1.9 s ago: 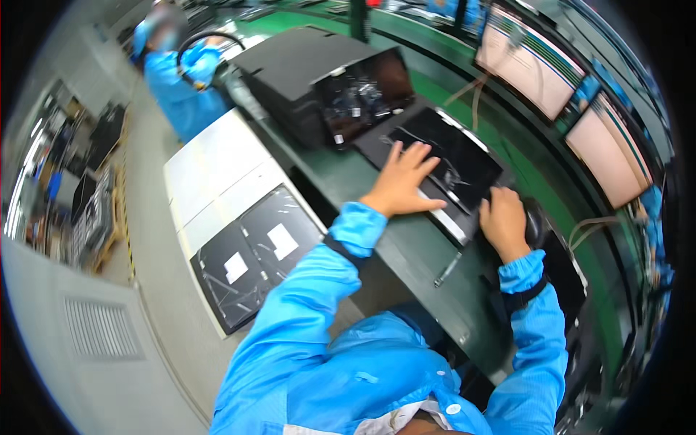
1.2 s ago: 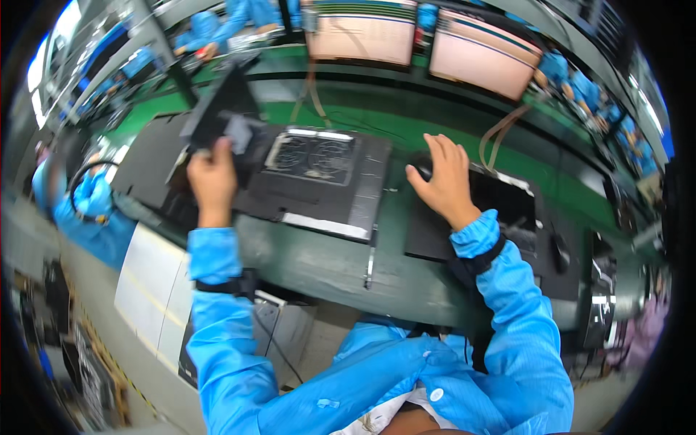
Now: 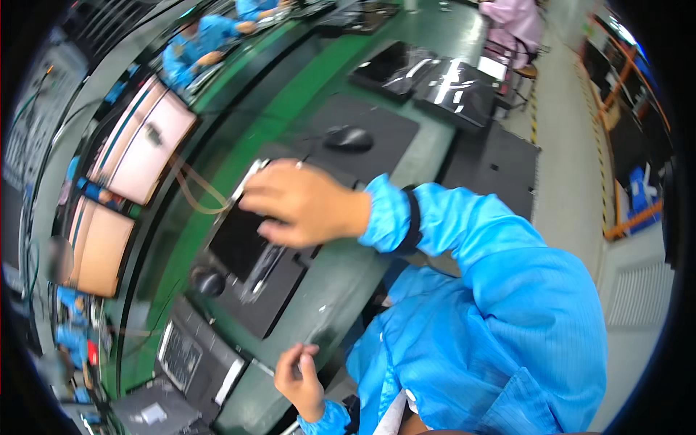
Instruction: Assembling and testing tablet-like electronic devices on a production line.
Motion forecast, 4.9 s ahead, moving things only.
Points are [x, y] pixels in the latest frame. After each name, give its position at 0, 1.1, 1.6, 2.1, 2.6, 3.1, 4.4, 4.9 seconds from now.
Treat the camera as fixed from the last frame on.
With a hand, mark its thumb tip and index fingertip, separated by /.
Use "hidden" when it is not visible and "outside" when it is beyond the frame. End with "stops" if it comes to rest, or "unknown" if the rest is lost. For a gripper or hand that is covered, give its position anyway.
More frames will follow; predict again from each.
film-wrapped tablet with white label: [457, 92] [280, 339] outside outside outside outside [241, 403] [220, 393]
black cable with plug: hidden hidden hidden [271, 396] [279, 395] [287, 394] [225, 315] [200, 300]
left hand: [301, 352]/[296, 343] [222, 359]/[246, 320] outside outside/[295, 431] outside/[303, 432] outside/[307, 429] outside/[243, 412] outside/[239, 422]
right hand: [276, 224]/[256, 198] [360, 322]/[336, 323] [230, 299]/[225, 296] [277, 383]/[263, 404] [285, 384]/[275, 400] [291, 386]/[284, 397] [224, 326]/[222, 329] [211, 314]/[210, 321]

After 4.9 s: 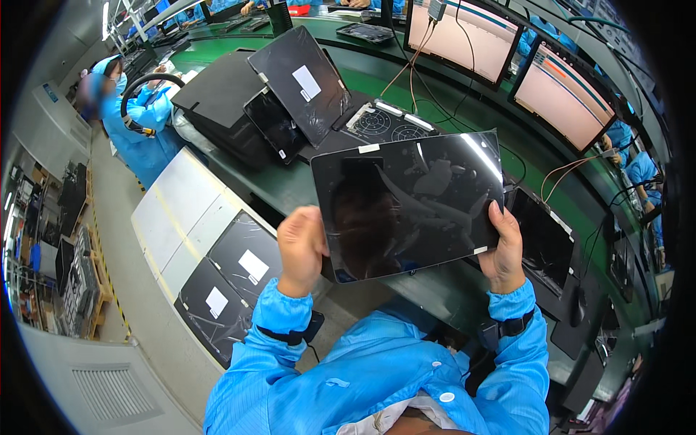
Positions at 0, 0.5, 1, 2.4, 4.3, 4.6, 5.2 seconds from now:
film-wrapped tablet with white label: [408, 204] [406, 218] [395, 150] [395, 144] stops
film-wrapped black tablet: hidden hidden hidden [597, 238] [616, 316] stops
black and clear pen: [427, 246] [427, 246] [427, 246] [427, 246] [427, 246] [425, 248] [317, 288]
black cable with plug: [507, 190] [490, 205] [465, 170] hidden hidden hidden hidden
left hand: [306, 209]/[330, 209] [308, 177]/[333, 154] [364, 183]/[345, 145] [372, 217]/[370, 205] [375, 215]/[373, 206] [423, 260]/[411, 261] [272, 325]/[248, 301]
right hand: [495, 200]/[477, 193] [480, 207]/[465, 203] [437, 161]/[430, 163] [608, 258]/[604, 266] [601, 300]/[592, 298] [468, 289]/[470, 275] [307, 287]/[305, 278]

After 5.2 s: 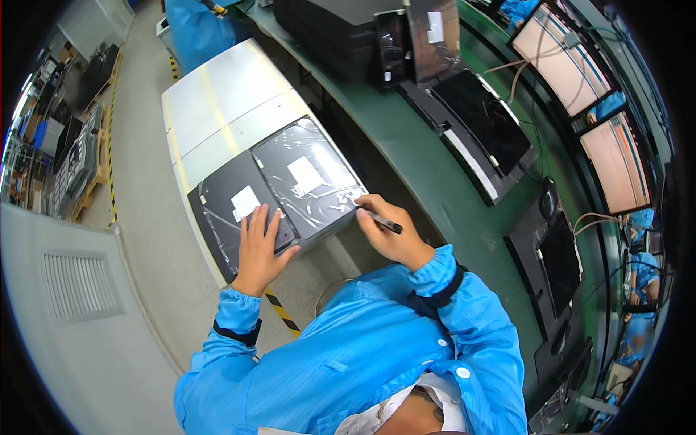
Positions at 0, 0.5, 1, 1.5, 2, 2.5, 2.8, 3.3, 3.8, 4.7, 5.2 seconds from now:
film-wrapped tablet with white label: [560, 264] [560, 264] [560, 264] [560, 264] [560, 264] [560, 264] [560, 264] [560, 264] [560, 264] [574, 273] [589, 280]
film-wrapped gray tablet with white label: [308, 176] [308, 176] [308, 176] [308, 176] [258, 119] [264, 109] [268, 103] [275, 92] stops
film-wrapped gray tablet with white label: [241, 212] [241, 212] [241, 212] [239, 210] [211, 154] [215, 145] [218, 139] [224, 129] stops
black and clear pen: [380, 220] [345, 229] [270, 214] [316, 192] [528, 362] outside [466, 424] [452, 409] [474, 332] [474, 218] [474, 218]
black foam sheet: hidden hidden hidden hidden hidden [454, 434] [474, 425] [499, 402] [372, 262] [602, 309] [602, 309]
left hand: [294, 246]/[279, 212] [295, 248]/[286, 224] [281, 261]/[266, 239] [288, 257]/[268, 225] [228, 172]/[221, 147] [304, 150]/[295, 134] [414, 303]/[420, 294] [471, 354]/[462, 358] [264, 246]/[272, 234] [516, 294]/[540, 271] [543, 278]/[564, 275]
right hand: [361, 216]/[360, 206] [326, 229]/[323, 218] [253, 218]/[254, 216] [289, 192]/[285, 189] [528, 350]/[538, 347] [462, 426]/outside [475, 404]/[466, 424] [456, 397]/[456, 406] [461, 330]/[470, 323] [559, 298]/[565, 291] [573, 309]/[579, 306]

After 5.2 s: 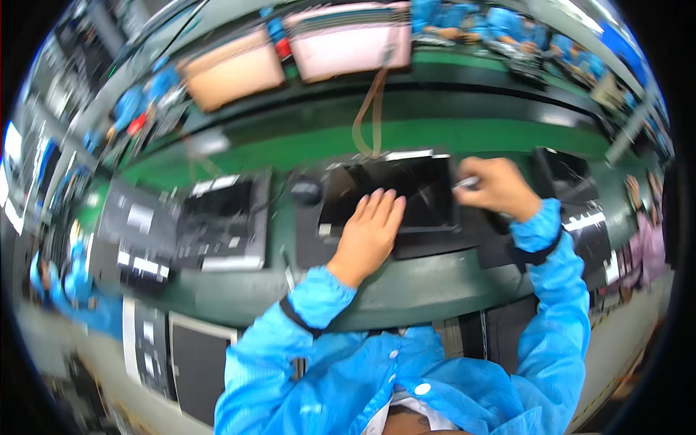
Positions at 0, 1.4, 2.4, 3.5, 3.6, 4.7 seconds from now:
film-wrapped tablet with white label: [389, 196] [198, 354] stops
film-wrapped black tablet: [565, 174] [565, 174] [576, 156] [275, 269] [276, 269] [282, 270]
black cable with silver plug: [468, 183] [471, 215] [471, 215] [344, 284] [343, 284] [353, 291]
left hand: [387, 229]/[400, 200] [355, 302]/[350, 298] [371, 296]/[369, 294] [259, 287]/[268, 274] [259, 287]/[268, 274] [275, 294]/[269, 272]
right hand: [462, 192]/[469, 178] [492, 222]/[494, 200] [579, 168]/[584, 165] [361, 296]/[358, 283] [360, 296]/[357, 283] [363, 300]/[359, 290]

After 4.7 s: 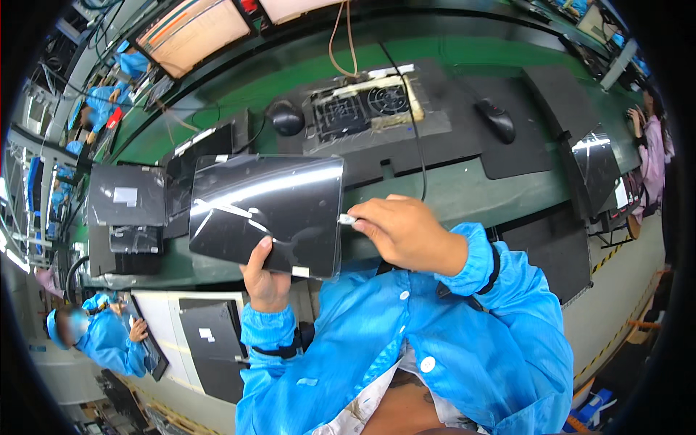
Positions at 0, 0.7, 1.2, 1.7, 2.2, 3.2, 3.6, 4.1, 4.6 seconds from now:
film-wrapped tablet with white label: [196, 158] [196, 158] [196, 158] [196, 158] [196, 158] [196, 158] [196, 158] [201, 176] [161, 335]
film-wrapped black tablet: [268, 214] [318, 200] [383, 153] [432, 181] [399, 117] [376, 117] stops
black cable with plug: hidden hidden [239, 155] [239, 155] [239, 155] [239, 155] [245, 150] [252, 146] [264, 158]
black cable with silver plug: [347, 220] [429, 185] [486, 168] [481, 131] [475, 101] [440, 102] stops
left hand: [266, 244]/[256, 221] [332, 252]/[316, 218] [299, 210]/[301, 190] [287, 165]/[371, 145] [332, 168]/[303, 134] [351, 167]/[329, 132] [291, 186]/[270, 146] [236, 199]/[209, 170] [151, 356]/[151, 348]
right hand: [360, 228]/[353, 217] [411, 184]/[384, 184] [468, 169]/[453, 161] [500, 164]/[488, 156] [454, 101]/[445, 106] [441, 148]/[436, 118] [353, 137]/[349, 118] [248, 154]/[250, 144] [269, 127]/[265, 98]

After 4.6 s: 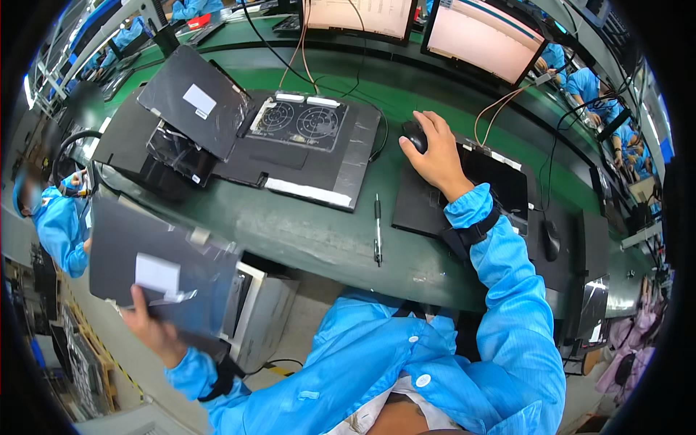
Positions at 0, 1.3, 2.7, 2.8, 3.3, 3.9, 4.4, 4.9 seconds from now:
film-wrapped tablet with white label: [163, 269] hidden [190, 344] stops
film-wrapped black tablet: [593, 310] [593, 310] [318, 225] [267, 231] [262, 196] [274, 195] [268, 176] [390, 148]
black cable with plug: [373, 157] [373, 157] [373, 157] [371, 161] [359, 191] [347, 206] [356, 202] [476, 180]
left hand: [134, 283]/[136, 271] [166, 284]/[153, 280] [314, 257]/[311, 226] [270, 270]/[257, 236] [251, 224]/[250, 204] [264, 222]/[263, 202] [281, 214]/[265, 184] [325, 191]/[362, 165]
right hand: [410, 137]/[423, 110] [551, 235]/[570, 219] [425, 209]/[422, 195] [403, 173]/[400, 159] [371, 201]/[371, 185] [363, 221]/[364, 207] [357, 221]/[359, 217] [464, 184]/[455, 182]

